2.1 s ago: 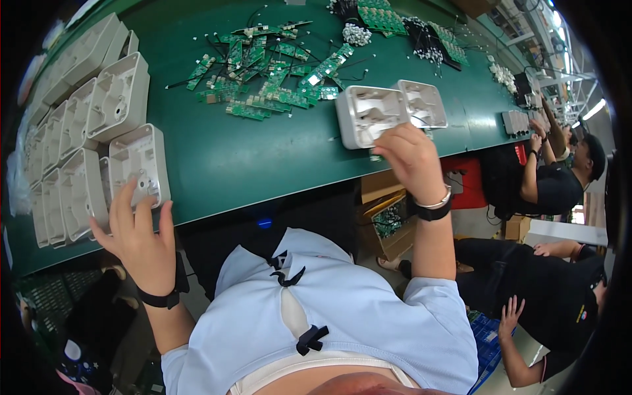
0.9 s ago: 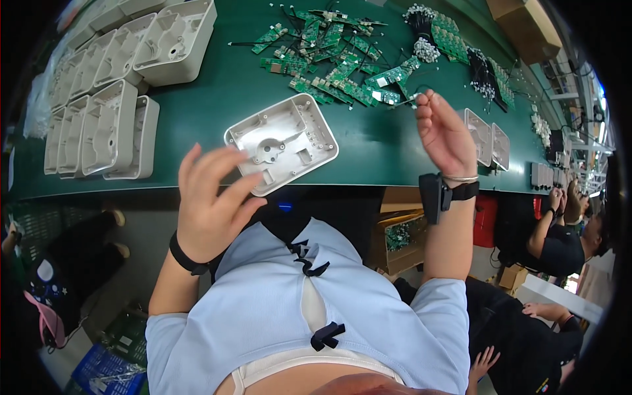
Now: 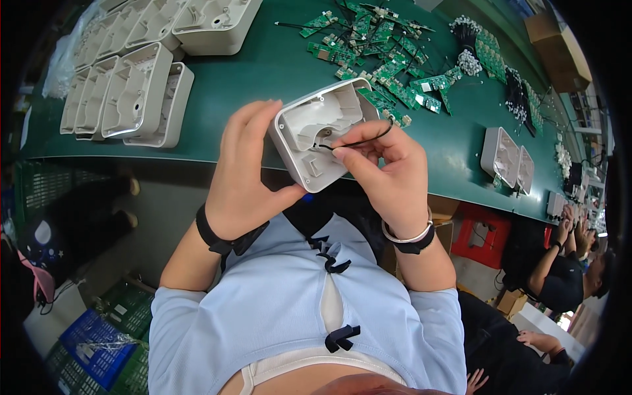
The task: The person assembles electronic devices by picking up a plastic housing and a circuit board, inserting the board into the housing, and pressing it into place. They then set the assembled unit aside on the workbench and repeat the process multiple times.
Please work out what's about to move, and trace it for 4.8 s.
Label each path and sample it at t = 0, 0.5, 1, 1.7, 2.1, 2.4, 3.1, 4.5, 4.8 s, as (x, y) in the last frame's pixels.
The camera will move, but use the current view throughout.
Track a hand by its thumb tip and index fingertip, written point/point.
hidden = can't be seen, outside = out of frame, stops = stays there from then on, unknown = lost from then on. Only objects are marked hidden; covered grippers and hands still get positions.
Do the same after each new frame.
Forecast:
green circuit board with black wire: (380, 105) (342, 125) (305, 135) (293, 137) (322, 144) (372, 148) (388, 151) (335, 188) (327, 193)
left hand: (295, 179)/(280, 102) (300, 184)/(290, 109) (302, 185)/(292, 110) (303, 184)/(284, 105) (303, 187)/(282, 105) (301, 185)/(271, 102) (298, 188)/(267, 97) (300, 188)/(278, 96) (298, 188)/(273, 94)
right hand: (339, 151)/(345, 138) (336, 167)/(329, 153) (337, 162)/(329, 152) (321, 140)/(299, 114) (338, 152)/(333, 135) (383, 164)/(380, 152) (383, 165)/(384, 148) (332, 199)/(340, 190) (320, 193)/(327, 174)

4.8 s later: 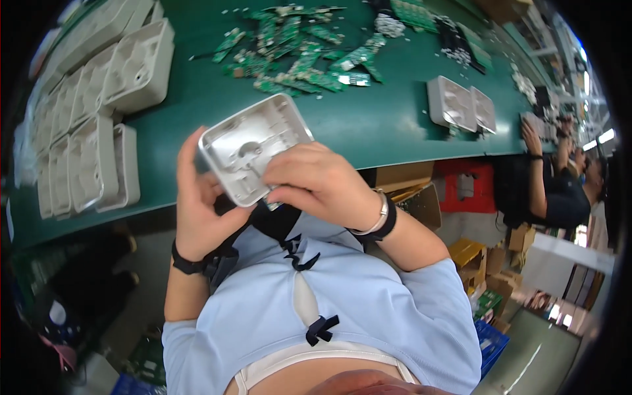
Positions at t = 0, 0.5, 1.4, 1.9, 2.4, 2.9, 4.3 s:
white plastic housing: (450, 104) (450, 104) (497, 109) (502, 114) stops
white plastic housing: (483, 111) (483, 111) (513, 116) (517, 121) stops
white plastic housing: (256, 148) (381, 115) (473, 107) (480, 105) stops
white plastic housing: (92, 163) (92, 163) (92, 163) (92, 162) (226, 156) (259, 142) (259, 149)
green circuit board with black wire: (273, 200) (403, 165) hidden hidden (486, 135) stops
green circuit board with black wire: hidden hidden hidden hidden hidden (394, 65) (296, 121)
left hand: (252, 203)/(203, 126) (264, 204)/(246, 133) (181, 191)/(151, 168) (118, 186)/(105, 185) (217, 211)/(214, 208) (245, 195)/(246, 189) (267, 200)/(219, 127)
right hand: (272, 201)/(271, 182) (389, 161)/(392, 154) (482, 129)/(481, 124) (462, 116)/(459, 105) (385, 52)/(378, 38) (394, 62)/(391, 54) (285, 171)/(281, 165)

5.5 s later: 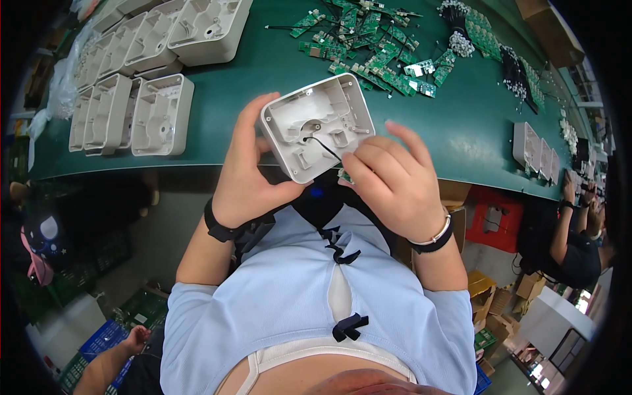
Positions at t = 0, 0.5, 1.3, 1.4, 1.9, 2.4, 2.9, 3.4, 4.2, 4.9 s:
white plastic housing: (554, 166) (554, 166) (554, 166) (554, 166) (554, 166) (554, 166) (560, 178) stops
white plastic housing: (527, 146) (527, 146) (527, 146) (527, 146) (527, 146) (527, 146) (542, 147) stops
white plastic housing: (318, 127) (315, 131) (334, 131) (375, 129) (498, 148) (504, 138) (519, 139) stops
white plastic housing: (106, 113) (106, 113) (106, 113) (106, 113) (105, 114) (95, 118) (247, 159) (280, 143) (286, 140) (343, 141)
white plastic housing: (80, 119) (80, 119) (80, 119) (80, 119) (80, 117) (71, 113) (214, 85) (247, 83) (250, 85) (251, 89)
green circuit board with black wire: (346, 176) (334, 183) (344, 189) (380, 189) (489, 179) (502, 162) (520, 165) (526, 166) hidden hidden
green circuit board with black wire: hidden hidden hidden hidden hidden hidden hidden (415, 67) (485, 102) (477, 75)
left hand: (305, 179)/(276, 94) (312, 179)/(275, 96) (285, 180)/(251, 102) (224, 151)/(181, 98) (106, 138)/(84, 129) (92, 136)/(75, 139) (241, 210)/(201, 157) (273, 188)/(251, 146) (279, 183)/(255, 140) (320, 182)/(320, 133)
right hand: (353, 179)/(347, 158) (333, 202)/(329, 175) (355, 181)/(348, 170) (391, 181)/(386, 172) (493, 179)/(492, 170) (508, 163)/(506, 154) (526, 161)/(526, 151) (439, 65)/(440, 60) (490, 112)/(483, 100) (496, 92)/(488, 84)

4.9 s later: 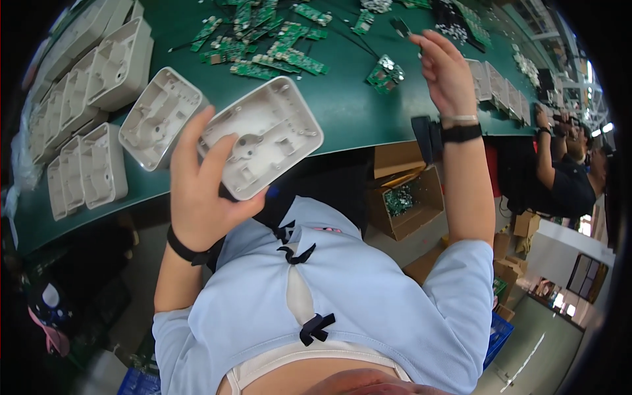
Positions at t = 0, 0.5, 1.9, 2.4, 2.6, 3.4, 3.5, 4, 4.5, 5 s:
white plastic housing: (262, 137) (267, 123) (266, 123) (265, 120) (263, 121) (259, 127) (261, 127) (293, 124) (433, 98) (436, 76)
green circuit board with black wire: (401, 27) (410, 84) (285, 161) (276, 146) (280, 156) (266, 194) (284, 168) (370, 145) (428, 133) (433, 105)
left hand: (252, 185)/(233, 138) (272, 170)/(219, 98) (271, 169)/(222, 93) (271, 169)/(221, 91) (269, 171)/(218, 93) (261, 174)/(208, 97) (252, 176)/(208, 95) (267, 182)/(240, 91) (372, 92)/(384, 61) (255, 123)/(237, 67)
right hand: (426, 38)/(416, 32) (385, 99)/(380, 85) (299, 152)/(289, 133) (307, 158)/(296, 134) (300, 162)/(292, 133) (284, 183)/(278, 165) (282, 178)/(275, 160) (311, 175)/(310, 162) (445, 130)/(446, 122) (447, 101)/(447, 92)

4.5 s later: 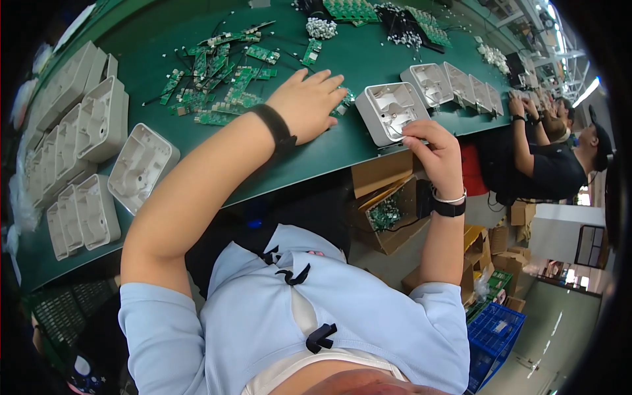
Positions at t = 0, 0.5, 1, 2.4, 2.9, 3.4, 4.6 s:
white plastic housing: (392, 114) (395, 91) (394, 89) (394, 89) (394, 89) (394, 89) hidden
white plastic housing: (141, 167) (141, 167) (150, 160) (175, 176) (180, 180) stops
green circuit board with black wire: (391, 149) (395, 120) hidden hidden hidden hidden hidden
green circuit board with black wire: (344, 103) (345, 106) hidden (331, 102) (231, 119) (211, 143) (188, 156)
left hand: (332, 119)/(339, 87) (223, 165)/(200, 117) (156, 203)/(118, 162) (187, 216)/(136, 172) (201, 215)/(141, 171) (200, 215)/(143, 169) (203, 215)/(145, 167)
right hand: (408, 143)/(407, 135) (408, 114)/(407, 105) (314, 87)/(315, 75) (329, 91)/(322, 89) (222, 169)/(217, 157) (214, 189)/(209, 186) (224, 166)/(206, 161)

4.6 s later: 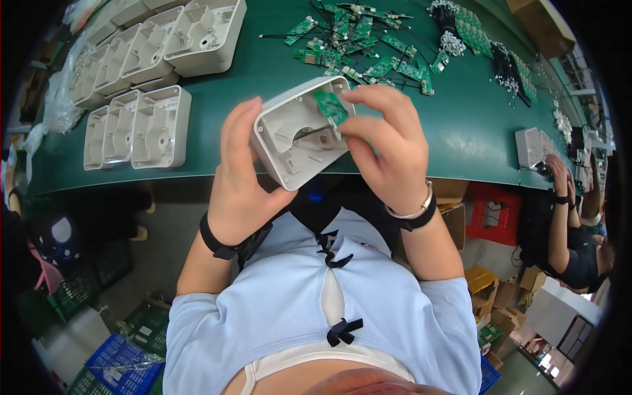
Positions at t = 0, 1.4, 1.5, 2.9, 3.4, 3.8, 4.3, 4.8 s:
white plastic housing: (303, 131) (380, 125) (406, 123) (530, 139) stops
white plastic housing: (161, 127) (161, 127) (161, 127) (297, 140) (343, 128) (365, 128) (366, 131) (361, 133)
white plastic housing: (120, 128) (120, 128) (120, 128) (235, 102) stops
green circuit board with black wire: (331, 109) (393, 183) (415, 180) (535, 161) (535, 161) hidden hidden hidden
green circuit board with black wire: hidden hidden hidden (407, 67) (440, 116) (441, 112) (402, 118) (375, 119)
left hand: (295, 175)/(261, 99) (228, 170)/(159, 117) (211, 167)/(146, 120) (295, 190)/(272, 138) (313, 182)/(318, 124) (323, 174)/(332, 96) (340, 172)/(336, 97) (335, 175)/(328, 97)
right hand: (352, 133)/(344, 122) (408, 177)/(397, 169) (431, 173)/(422, 165) (416, 77)/(417, 76) (460, 138)/(454, 134) (420, 140)/(418, 133) (367, 150)/(369, 145) (379, 145)/(386, 136)

